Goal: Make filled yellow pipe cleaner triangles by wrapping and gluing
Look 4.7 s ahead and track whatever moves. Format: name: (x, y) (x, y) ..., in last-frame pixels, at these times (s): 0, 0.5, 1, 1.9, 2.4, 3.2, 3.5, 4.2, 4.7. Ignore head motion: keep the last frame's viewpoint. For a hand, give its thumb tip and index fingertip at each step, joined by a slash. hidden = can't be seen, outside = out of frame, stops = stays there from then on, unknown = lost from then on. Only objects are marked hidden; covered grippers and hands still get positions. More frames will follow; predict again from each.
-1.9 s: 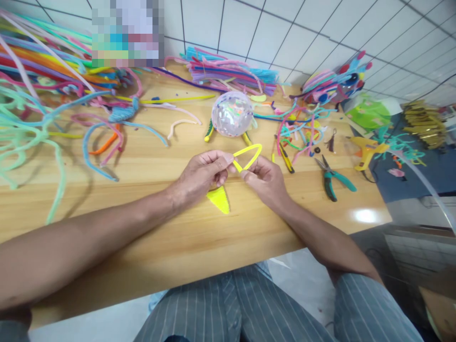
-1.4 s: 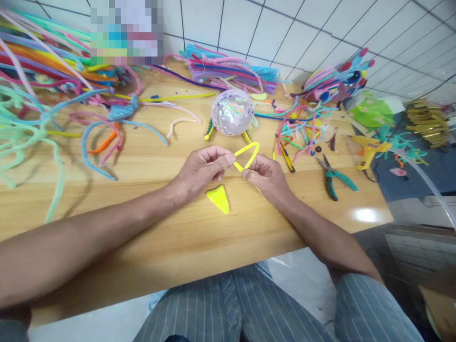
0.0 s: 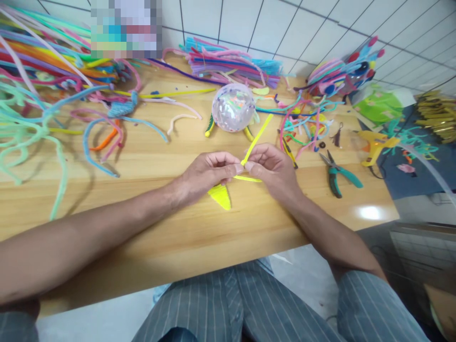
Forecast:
yellow pipe cleaner triangle frame: (247, 163) (246, 165) (245, 166) (247, 172) (245, 173) (247, 167) (247, 165) (247, 159) (248, 158)
left hand: (247, 171)/(239, 172) (245, 172)/(239, 175) (245, 174)/(239, 175) (242, 175)/(235, 177) (236, 171)/(232, 174) (242, 164)/(235, 165) (240, 163)/(235, 164) (242, 151)/(232, 157) (241, 147)/(233, 157)
right hand: (242, 164)/(248, 158) (240, 168)/(247, 162) (240, 167)/(246, 165) (242, 163)/(249, 165) (243, 168)/(242, 168) (244, 174)/(238, 171) (243, 175)/(237, 171) (255, 162)/(257, 146) (240, 168)/(244, 172)

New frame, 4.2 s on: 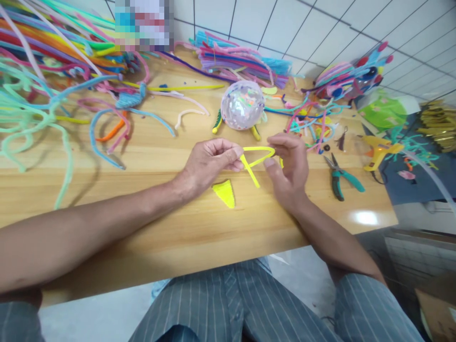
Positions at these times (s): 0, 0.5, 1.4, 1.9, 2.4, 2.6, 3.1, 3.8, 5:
yellow pipe cleaner triangle frame: (255, 158) (257, 157) (254, 157) (253, 156) (254, 160) (255, 163) (254, 166) (251, 168) (251, 174)
left hand: (251, 149)/(240, 155) (251, 145)/(241, 155) (252, 147)/(240, 156) (240, 166)/(244, 162) (257, 164)/(244, 164) (260, 169)/(246, 167) (258, 167)/(247, 167) (255, 170)/(247, 168) (248, 174)/(242, 178)
right hand: (264, 160)/(267, 144) (248, 166)/(251, 170) (247, 171)/(251, 174) (247, 170)/(252, 175) (264, 155)/(267, 154) (253, 162)/(253, 158) (251, 164)/(251, 160) (250, 164)/(251, 160) (252, 166)/(252, 168)

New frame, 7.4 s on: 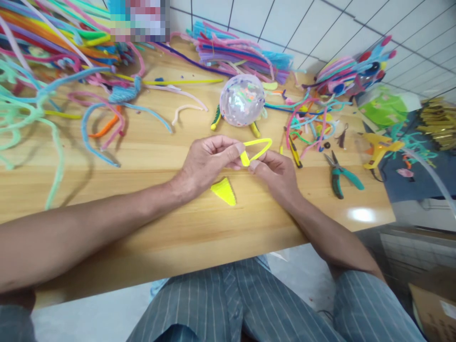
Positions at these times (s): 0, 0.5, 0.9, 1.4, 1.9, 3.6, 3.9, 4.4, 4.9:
yellow pipe cleaner triangle frame: (254, 151) (254, 152) (255, 152) (253, 150) (253, 149) (258, 151) (257, 151) (252, 151) (236, 168)
left hand: (256, 144)/(242, 153) (253, 147)/(242, 156) (259, 157)/(242, 160) (259, 154)/(241, 160) (258, 153)/(241, 159) (260, 157)/(239, 167) (263, 161)/(240, 169) (257, 161)/(237, 172) (255, 151)/(234, 163)
right hand: (248, 162)/(254, 172) (245, 167)/(251, 169) (246, 166)/(254, 169) (245, 163)/(254, 167) (249, 162)/(256, 168) (246, 167)/(254, 170) (250, 168)/(253, 168) (250, 160)/(247, 174) (237, 177)/(254, 185)

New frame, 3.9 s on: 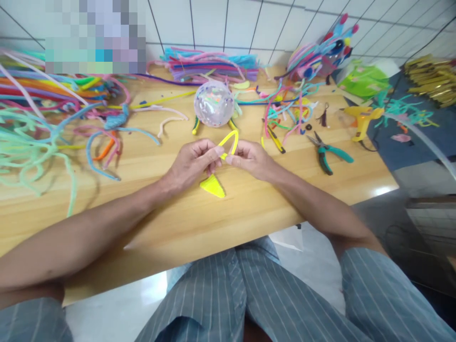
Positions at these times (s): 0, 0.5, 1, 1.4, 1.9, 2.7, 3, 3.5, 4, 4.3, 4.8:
yellow pipe cleaner triangle frame: (229, 144) (226, 145) (215, 162) (225, 146) (223, 153) (225, 156) (225, 157) (224, 159) (225, 159) (228, 156) (220, 149)
left hand: (230, 150)/(218, 163) (228, 152)/(216, 166) (223, 143)/(213, 158) (219, 161)/(221, 153) (219, 157)/(221, 158) (229, 160)/(228, 158) (231, 161)/(227, 161) (226, 158)/(225, 157) (227, 159)/(224, 159) (225, 151)/(221, 153) (219, 139)/(215, 147)
right hand: (224, 159)/(234, 161) (224, 153)/(229, 167) (218, 170)/(236, 175) (226, 154)/(231, 165) (235, 145)/(238, 156) (228, 154)/(231, 157) (226, 154)/(228, 153) (224, 154)/(226, 152) (221, 157)/(225, 152) (236, 138)/(237, 149) (233, 156)/(240, 165)

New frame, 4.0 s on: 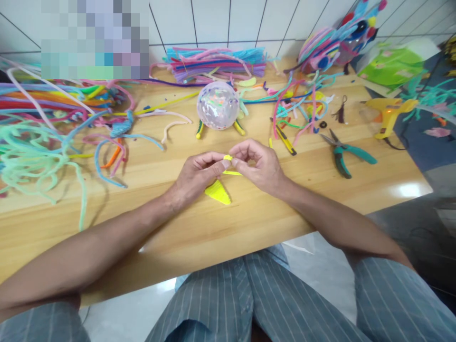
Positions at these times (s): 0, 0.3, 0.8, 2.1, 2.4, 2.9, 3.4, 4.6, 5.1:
yellow pipe cleaner triangle frame: (229, 165) (232, 163) (223, 157) (219, 175) (215, 175) (215, 178) (221, 179) (211, 167) (101, 89)
left hand: (231, 165)/(229, 165) (229, 158)/(225, 159) (221, 148)/(218, 155) (214, 169)/(211, 173) (212, 172)/(210, 174) (211, 175)/(213, 180) (218, 174)/(220, 180) (206, 163)/(202, 170) (65, 76)/(91, 109)
right hand: (225, 164)/(229, 157) (241, 144)/(242, 154) (237, 164)/(245, 173) (275, 159)/(277, 169) (274, 162)/(275, 170) (274, 168)/(273, 175) (281, 164)/(281, 172) (285, 142)/(286, 151) (288, 110)/(287, 118)

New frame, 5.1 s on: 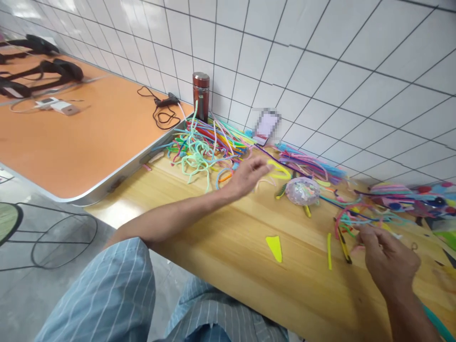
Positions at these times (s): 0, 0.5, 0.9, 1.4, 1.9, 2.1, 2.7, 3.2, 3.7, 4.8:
yellow pipe cleaner triangle frame: (279, 171) (253, 151) (243, 143) (240, 143) (241, 143) (240, 144) (262, 160) (304, 192) (329, 269) (309, 254)
long yellow pipe cleaner: hidden hidden hidden (239, 134) (241, 136) (243, 136) (370, 120) (405, 172) (352, 228) (352, 228)
right hand: (363, 229)/(357, 231) (343, 176)/(339, 189) (268, 141)/(266, 143) (255, 141)/(252, 144) (255, 142)/(252, 143) (260, 141)/(258, 143) (389, 173)/(391, 177) (362, 254)/(366, 255) (338, 284)/(343, 267) (333, 276)/(331, 264)

